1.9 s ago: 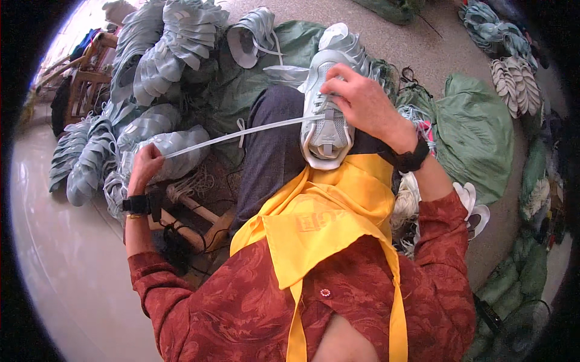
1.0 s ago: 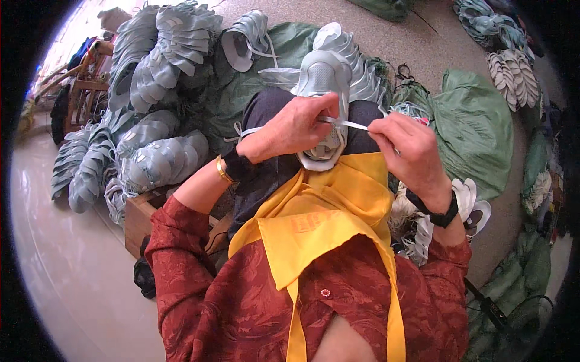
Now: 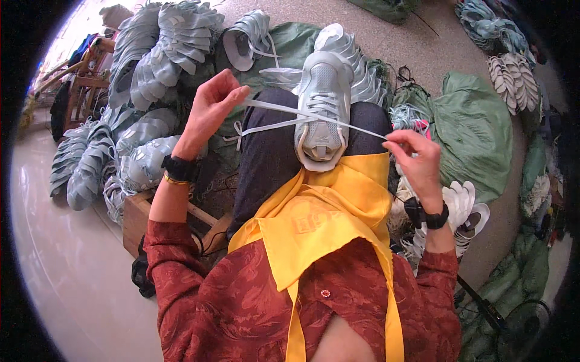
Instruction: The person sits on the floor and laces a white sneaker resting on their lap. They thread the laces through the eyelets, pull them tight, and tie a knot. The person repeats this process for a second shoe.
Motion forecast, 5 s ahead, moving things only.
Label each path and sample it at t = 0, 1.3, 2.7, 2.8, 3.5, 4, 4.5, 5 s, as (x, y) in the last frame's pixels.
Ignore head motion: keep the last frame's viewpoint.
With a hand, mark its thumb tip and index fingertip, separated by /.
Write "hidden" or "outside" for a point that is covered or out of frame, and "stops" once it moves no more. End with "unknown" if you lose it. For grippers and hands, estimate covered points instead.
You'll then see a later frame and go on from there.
left hand: (247, 89)/(237, 95) (307, 123)/(302, 124) (314, 117)/(311, 115) (316, 116)/(312, 115) (316, 121)/(308, 119) (278, 104)/(277, 97) (303, 119)/(302, 111) (288, 119)/(285, 117)
right hand: (388, 144)/(393, 138) (326, 158)/(323, 151) (335, 118)/(335, 113) (336, 119)/(335, 114) (336, 112)/(340, 113) (442, 105)/(440, 104) (488, 153)/(486, 150) (357, 131)/(357, 118)

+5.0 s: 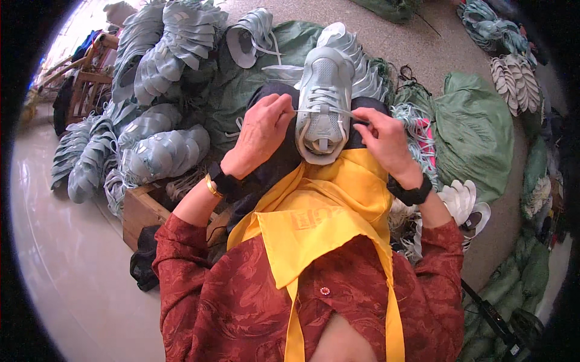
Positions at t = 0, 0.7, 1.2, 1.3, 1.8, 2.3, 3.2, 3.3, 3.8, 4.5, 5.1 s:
left hand: (289, 113)/(286, 111) (246, 122)/(242, 119) (165, 120)/(161, 122) (154, 122)/(149, 123) (142, 123)/(138, 123) (179, 37)/(176, 38) (291, 120)/(286, 121) (292, 122)/(287, 122) (295, 116)/(292, 116) (300, 114)/(293, 114) (303, 111)/(294, 110)
right hand: (358, 126)/(357, 113) (413, 136)/(410, 129) (448, 151)/(445, 144) (451, 153)/(449, 146) (459, 157)/(456, 152) (433, 106)/(427, 111) (353, 114)/(351, 109) (351, 115)/(351, 109) (347, 116)/(352, 111) (354, 125)/(363, 122) (347, 125)/(350, 114)

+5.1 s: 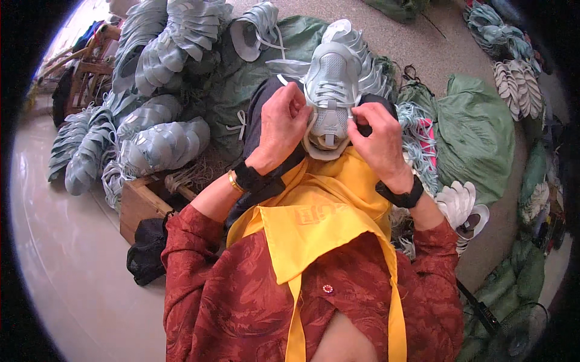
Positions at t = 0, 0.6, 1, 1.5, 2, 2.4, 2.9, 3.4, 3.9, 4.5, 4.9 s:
pale blue-white sneaker upper: (331, 101) (332, 99) (334, 97) (334, 95) (333, 87) (332, 99) stops
pale flat shoelace: (331, 96) (330, 95) (332, 93) (331, 92) (329, 86) (342, 103) (345, 94) (337, 107) (331, 106) stops
left hand: (309, 106)/(300, 104) (311, 117)/(304, 105) (309, 112)/(306, 103) (309, 108)/(306, 101) (309, 108)/(306, 102) (312, 111)/(305, 109) (337, 117)/(333, 109) (245, 92)/(241, 106) (265, 101)/(257, 88) (297, 101)/(294, 98) (304, 99)/(301, 98)
right hand: (353, 122)/(357, 110) (355, 123)/(350, 113) (353, 113)/(353, 109) (337, 119)/(341, 114) (323, 107)/(322, 103) (405, 105)/(404, 113) (373, 78)/(366, 88) (435, 127)/(431, 134) (391, 123)/(396, 121) (345, 102)/(344, 103) (362, 97)/(356, 104)

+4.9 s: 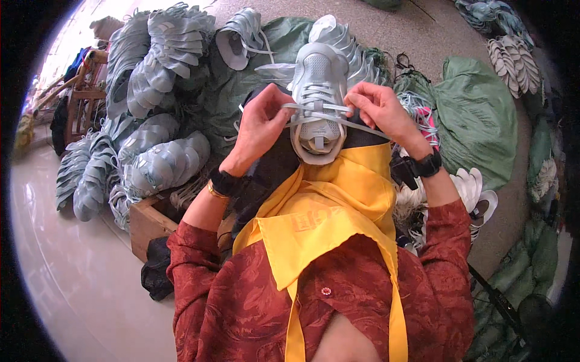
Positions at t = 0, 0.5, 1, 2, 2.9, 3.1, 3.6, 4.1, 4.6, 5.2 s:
left hand: (292, 107)/(289, 105) (293, 107)/(284, 107) (293, 108)/(284, 107) (263, 125)/(259, 123) (191, 146)/(189, 143) (193, 146)/(189, 143) (244, 85)/(242, 89) (285, 126)/(280, 128) (285, 124)/(281, 126) (287, 115)/(284, 117)
right hand: (350, 96)/(346, 105) (340, 90)/(347, 93) (359, 123)/(359, 124) (390, 134)/(390, 128) (419, 146)/(417, 143) (413, 145)/(412, 148) (399, 104)/(389, 104) (356, 117)/(355, 113) (345, 120)/(349, 117) (360, 124)/(362, 121)

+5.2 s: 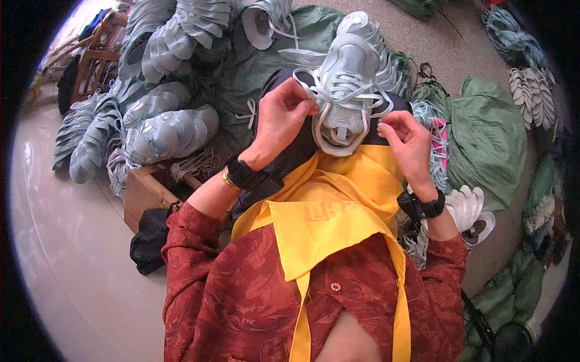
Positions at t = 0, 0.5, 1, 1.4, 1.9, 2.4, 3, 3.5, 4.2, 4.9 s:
right hand: (382, 123)/(384, 121) (372, 127)/(380, 119) (371, 121)/(375, 114) (370, 127)/(367, 113) (369, 125)/(368, 122) (354, 129)/(356, 125) (330, 114)/(332, 111) stops

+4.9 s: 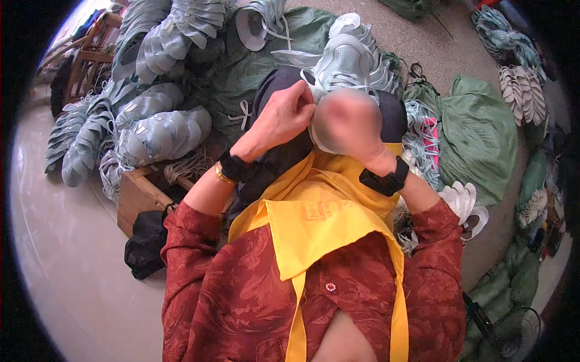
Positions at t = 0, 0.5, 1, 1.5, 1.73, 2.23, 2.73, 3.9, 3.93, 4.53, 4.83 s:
pale blue-white sneaker upper: (343, 86) (342, 93) (341, 93) (341, 94) (341, 94) (341, 94) (341, 94) (296, 81) (296, 81) (295, 44) (298, 43)
pale flat shoelace: (343, 83) (341, 93) (339, 95) (339, 95) (340, 97) (340, 101) (340, 99) (271, 52) (271, 52) (266, 4) (270, 15)
pale blue-white sneaker upper: hidden hidden hidden hidden hidden hidden hidden (343, 84) (343, 84) (378, 88) (438, 89)
left hand: (314, 107)/(307, 103) (313, 112)/(307, 104) (318, 99)/(310, 98) (304, 93)/(303, 96) (303, 93)/(302, 96) (295, 95)/(294, 97) (289, 108)/(280, 105) (289, 127)/(283, 111) (290, 128)/(284, 111) (296, 90)/(286, 70) (299, 87)/(290, 70)
right hand: (327, 110)/(329, 109) (345, 123)/(347, 124) (354, 167)/(357, 167) (365, 111)/(368, 112) (369, 115)/(372, 117) (384, 113)/(385, 120) (362, 122)/(373, 114) (346, 141)/(340, 129) (346, 140)/(340, 129) (388, 117)/(402, 102) (486, 115)/(476, 104)

